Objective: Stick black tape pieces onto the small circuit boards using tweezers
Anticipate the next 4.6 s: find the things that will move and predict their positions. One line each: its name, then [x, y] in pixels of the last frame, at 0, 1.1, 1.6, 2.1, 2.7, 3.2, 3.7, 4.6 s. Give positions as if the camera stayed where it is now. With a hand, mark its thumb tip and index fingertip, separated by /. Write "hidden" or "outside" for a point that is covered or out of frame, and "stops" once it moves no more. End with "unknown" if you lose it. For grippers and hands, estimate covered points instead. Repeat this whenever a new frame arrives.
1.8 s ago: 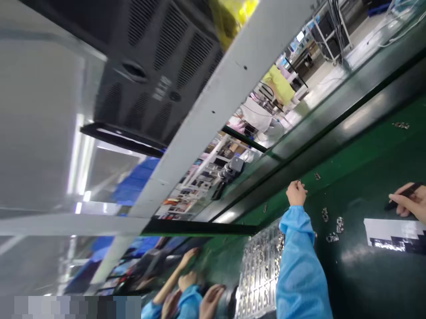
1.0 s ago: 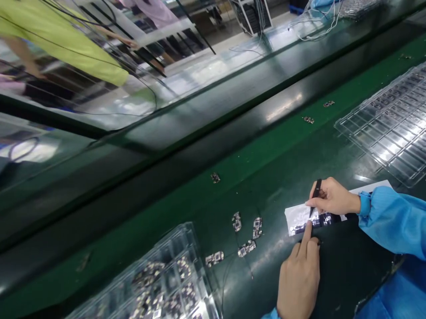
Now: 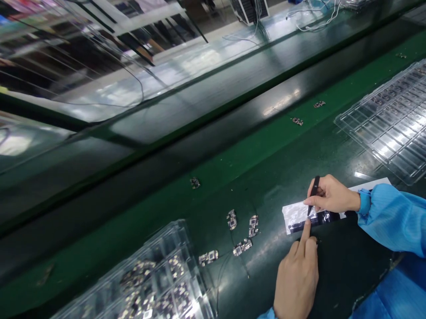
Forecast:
black tweezers: [313, 193] [315, 182] [315, 188] [313, 190] [314, 193] [314, 181] [315, 183] [313, 199]
small circuit board: hidden [282, 239] [301, 216] [303, 216] [306, 221] [244, 187] [202, 178] [202, 178]
left hand: [310, 250]/[315, 248] [289, 242]/[291, 240] [306, 219]/[306, 216] [306, 218]/[306, 216] [303, 216]/[307, 221] [245, 187]/[246, 191] [232, 195]/[229, 193] [311, 246]/[311, 228]
right hand: [302, 207]/[311, 201] [306, 181]/[313, 183] [301, 195]/[309, 195] [300, 195]/[309, 195] [301, 202]/[308, 199] [302, 184]/[307, 185] [302, 190]/[309, 189] [303, 214]/[311, 207]

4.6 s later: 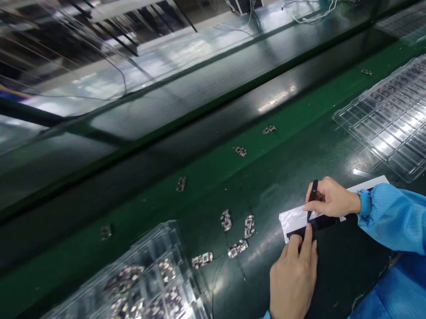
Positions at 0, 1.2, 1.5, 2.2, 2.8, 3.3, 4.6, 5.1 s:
black tweezers: [312, 198] [310, 195] [306, 196] [318, 182] [313, 186] [313, 186] [306, 182] [303, 174]
small circuit board: [240, 151] [240, 151] [223, 159] [304, 206] [301, 211] [301, 211] [230, 155] [230, 155]
left hand: [310, 246]/[310, 227] [235, 176]/[227, 177] [215, 165]/[215, 169] [302, 213]/[299, 210] [309, 217]/[305, 210] [309, 218]/[305, 211] [222, 159]/[209, 162] unknown
right hand: [302, 213]/[310, 206] [297, 205]/[306, 201] [295, 203]/[303, 202] [306, 185]/[312, 188] [298, 192]/[309, 191] [298, 191]/[307, 192] [297, 185]/[302, 189] [286, 183]/[293, 184]

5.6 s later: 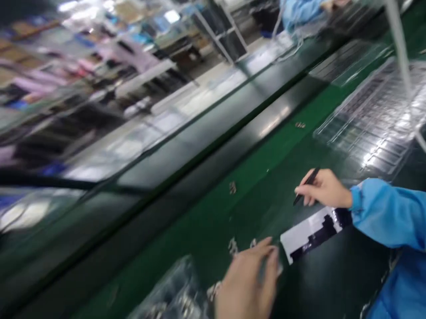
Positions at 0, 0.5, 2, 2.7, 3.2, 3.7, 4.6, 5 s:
black tweezers: [306, 186] [305, 217] [305, 217] [306, 206] [306, 209] [306, 210] [306, 213] [308, 217]
small circuit board: hidden [323, 265] [321, 264] [294, 233] stops
right hand: [290, 196]/[298, 193] [296, 235]/[305, 224] [296, 233]/[305, 224] [294, 213]/[304, 211] [294, 220]/[304, 217] [293, 222]/[304, 217] [295, 228]/[303, 224] [298, 230]/[302, 228]

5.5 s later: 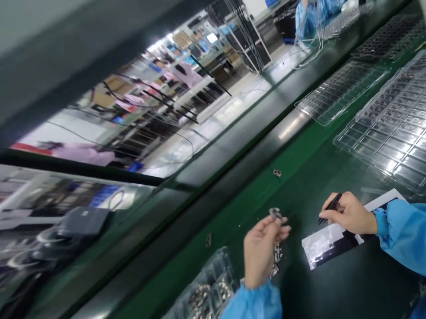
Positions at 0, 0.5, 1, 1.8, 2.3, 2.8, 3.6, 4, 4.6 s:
black tweezers: [330, 206] [333, 214] [329, 214] [332, 220] [332, 221] [332, 219] [332, 220] [333, 219] [332, 215]
small circuit board: [276, 214] [255, 218] [231, 221] stops
small circuit board: [277, 173] [277, 173] [266, 176] [313, 232] [345, 269] [343, 271] [341, 269] [339, 268] hidden
right hand: [319, 215]/[325, 215] [322, 225]/[323, 224] [319, 225]/[318, 221] [323, 235]/[332, 227] [323, 234]/[332, 227] [324, 232]/[331, 227] [323, 234]/[331, 227] [322, 233]/[331, 226] [321, 222]/[330, 220]

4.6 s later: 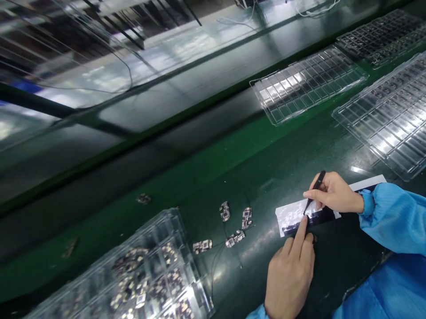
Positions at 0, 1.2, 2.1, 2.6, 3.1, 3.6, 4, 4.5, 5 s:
black tweezers: [315, 191] [329, 161] [311, 193] [310, 194] [317, 179] [316, 184] [313, 194] stops
small circuit board: hidden [282, 228] [302, 227] [303, 229] [299, 231] [179, 183] [104, 222] stops
left hand: [308, 246]/[312, 238] [293, 228]/[296, 231] [305, 224]/[309, 228] [304, 223]/[310, 228] [298, 226]/[305, 233] [178, 170]/[181, 173] [287, 241]/[289, 230] [303, 241]/[305, 221] [304, 239]/[305, 221]
right hand: [302, 196]/[310, 196] [317, 161]/[324, 166] [297, 203]/[307, 200] [297, 203]/[307, 200] [308, 187]/[308, 186] [303, 193]/[302, 188] [299, 208]/[308, 199] stops

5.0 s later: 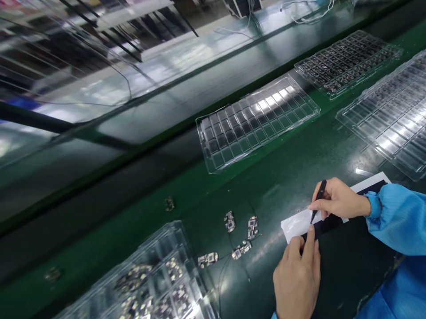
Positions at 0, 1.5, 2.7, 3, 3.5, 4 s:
black tweezers: [318, 199] [346, 168] [330, 178] [324, 183] stops
small circuit board: [252, 228] hidden [302, 209] [308, 209] stops
empty clear plastic tray: [256, 122] [243, 130] [232, 137] stops
left hand: [312, 246]/[311, 227] [248, 159]/[244, 158] [307, 212]/[303, 211] [314, 212]/[309, 211] [317, 213]/[311, 210] [315, 211]/[313, 211]
right hand: [305, 212]/[314, 205] [339, 168]/[339, 173] [317, 184]/[322, 185] [310, 186]/[318, 188] stops

